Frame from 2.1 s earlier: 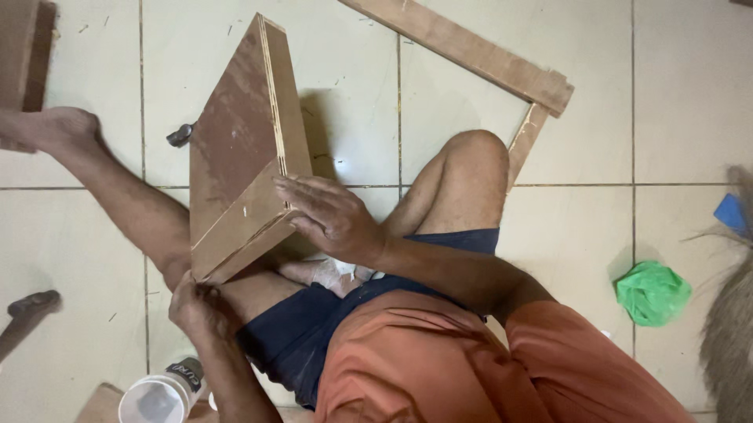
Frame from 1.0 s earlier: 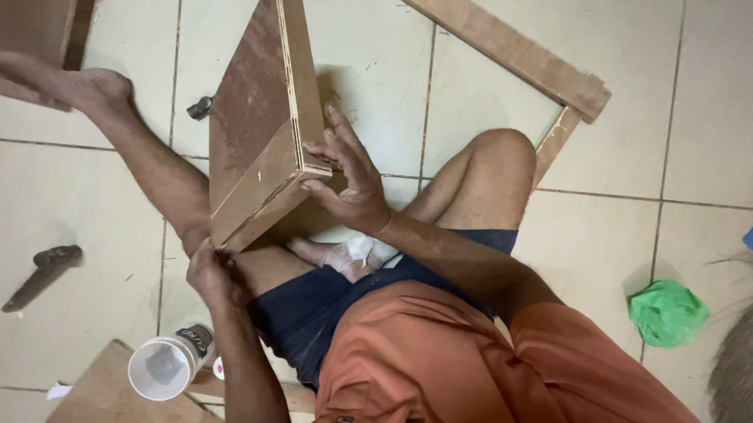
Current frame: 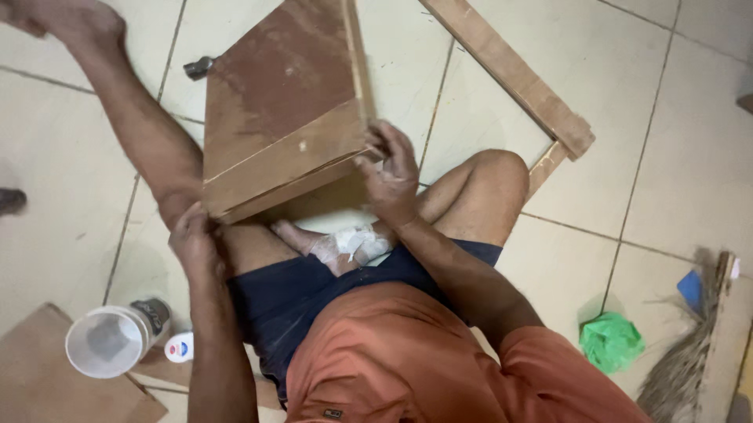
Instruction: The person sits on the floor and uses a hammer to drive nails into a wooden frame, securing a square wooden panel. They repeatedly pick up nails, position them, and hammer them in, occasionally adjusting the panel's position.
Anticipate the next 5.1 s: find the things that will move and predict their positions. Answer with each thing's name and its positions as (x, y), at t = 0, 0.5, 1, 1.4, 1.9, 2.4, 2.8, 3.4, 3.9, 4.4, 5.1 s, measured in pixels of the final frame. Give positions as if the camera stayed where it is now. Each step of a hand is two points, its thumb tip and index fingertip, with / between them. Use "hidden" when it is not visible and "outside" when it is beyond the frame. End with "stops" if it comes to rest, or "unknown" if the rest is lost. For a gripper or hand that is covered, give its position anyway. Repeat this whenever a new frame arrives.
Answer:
square wooden frame with reddish plywood panel: (288, 106) (325, 122) (345, 109) (350, 117) (366, 99) (380, 97) (385, 102) (388, 115) (345, 162) (337, 178) (335, 178)
left hand: (203, 209)/(206, 201) (233, 184)/(227, 178) (240, 152)/(233, 141) (286, 183)/(281, 174) (316, 175)/(307, 162) (368, 188)/(358, 163) (430, 211)/(422, 180) (425, 211)/(424, 188) (292, 273)/(278, 257) (318, 256)/(320, 247) (414, 260)/(424, 234)
right hand: (363, 157)/(384, 121) (454, 135)/(485, 106) (474, 92)/(507, 57) (487, 108)/(506, 87) (524, 104)/(543, 83) (526, 136)/(524, 141) (529, 164)/(518, 154) (524, 164)/(513, 156) (457, 203)/(468, 183) (432, 230)/(447, 199) (421, 242)/(433, 205)

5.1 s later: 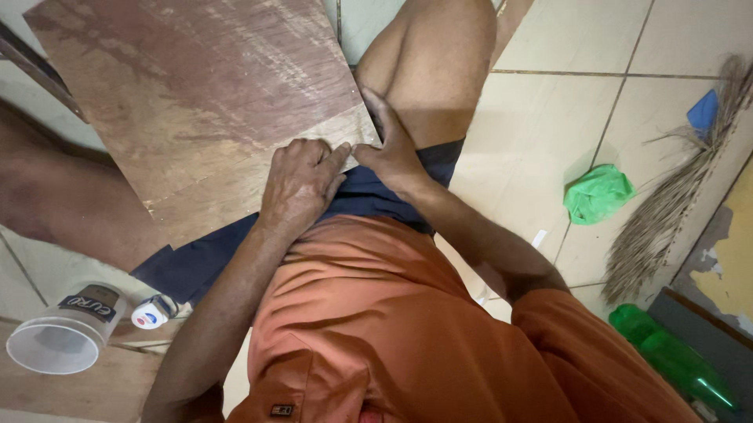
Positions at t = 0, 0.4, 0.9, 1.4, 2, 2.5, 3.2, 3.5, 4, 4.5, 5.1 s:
square wooden frame with reddish plywood panel: (200, 96) (207, 93) (206, 95) (208, 88) (222, 60) (216, 55) outside outside outside outside outside
left hand: (345, 181)/(349, 147) (342, 182)/(343, 148) (344, 179)/(342, 152) (343, 173)/(345, 152) (345, 159)/(340, 137) (143, 124)/(115, 105) (256, 133)/(161, 51) (288, 193)/(153, 71) (307, 152)/outside outside outside
right hand: (356, 148)/(362, 90) (356, 152)/(360, 91) (356, 150)/(360, 93) (357, 148)/(358, 88) (361, 116)/(362, 62) (362, 84)/(362, 50) outside outside (507, 1)/(479, 4) outside/(469, 10) outside/(475, 10)

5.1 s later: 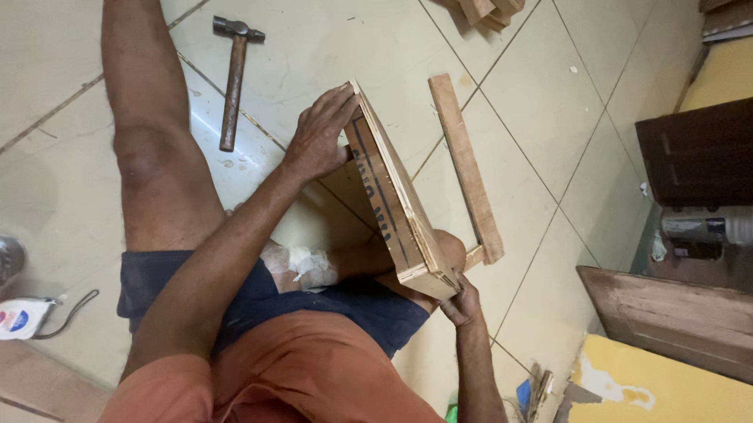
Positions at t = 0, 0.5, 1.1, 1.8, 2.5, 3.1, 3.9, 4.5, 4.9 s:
square wooden frame with reddish plywood panel: (398, 190) (385, 207) (352, 215) (352, 216) (352, 216) (350, 215) (342, 221) (330, 214) (319, 227)
left hand: (341, 144)/(354, 95) (318, 146)/(331, 102) (285, 174)/(279, 139) (268, 180)/(270, 172) (285, 158)/(289, 155) (286, 168)/(284, 159) (264, 236)/(245, 209) (246, 224)/(236, 217) (237, 240)/(236, 227)
right hand: (458, 269)/(446, 270) (454, 271)/(439, 267) (444, 268)/(431, 259) (441, 268)/(429, 256) (442, 265)/(426, 256) (442, 268)/(427, 262) (424, 277)/(430, 265) (405, 274)/(418, 247) (399, 286)/(409, 260)

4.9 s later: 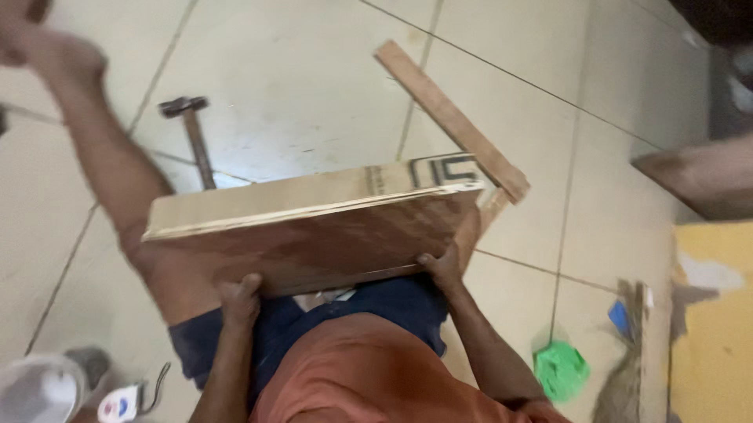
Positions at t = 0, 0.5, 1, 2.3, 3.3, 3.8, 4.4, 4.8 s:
square wooden frame with reddish plywood panel: (324, 235) (303, 238) (308, 232) (352, 206) (318, 168) (284, 230) (284, 241) (270, 246)
left hand: (254, 276)/(256, 264) (249, 284)/(238, 260) (252, 269)/(253, 274) (278, 244)/(262, 231) (261, 257)/(232, 213) (234, 288)/(208, 263) (232, 285)/(218, 262) (225, 291)/(209, 268)
right hand: (420, 257)/(426, 229) (410, 267)/(416, 235) (414, 260)/(421, 230) (445, 212)/(446, 193) (417, 176)/(406, 180) (376, 211)/(374, 201) (369, 240)/(379, 217) (362, 238)/(380, 210)

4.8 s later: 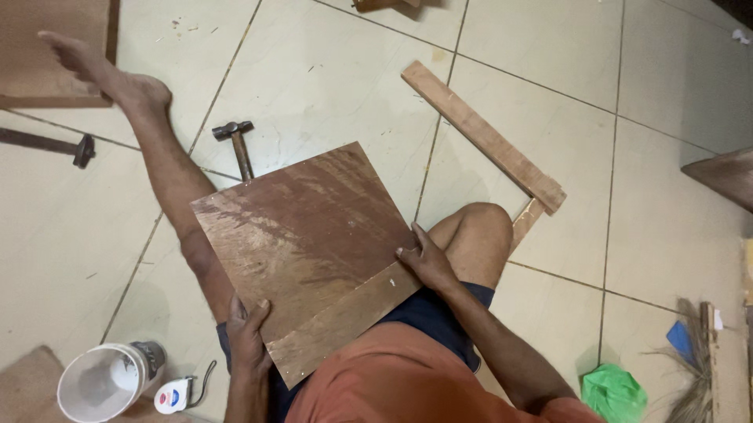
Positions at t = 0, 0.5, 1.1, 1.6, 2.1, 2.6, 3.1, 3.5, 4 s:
square wooden frame with reddish plywood panel: (308, 256) (300, 229) (355, 143) stops
white tape measure with wrist strap: (172, 396) (172, 396) (172, 396) (172, 396) (172, 396) (172, 396) (172, 396) (172, 396) outside
left hand: (267, 300)/(252, 278) (267, 271)/(245, 252) (361, 189)/(352, 186) (348, 295)/(342, 276) (355, 272)/(345, 256) (282, 321)/(274, 309) outside (159, 398)/(138, 391) (133, 418)/(118, 411)
right hand: (397, 249)/(416, 222) (390, 221)/(405, 193) (420, 245)/(422, 222) (501, 313)/(501, 266) (410, 359)/(386, 313) (370, 397)/(333, 352) (349, 332)/(321, 289) (345, 304)/(328, 270) (334, 295)/(316, 269)

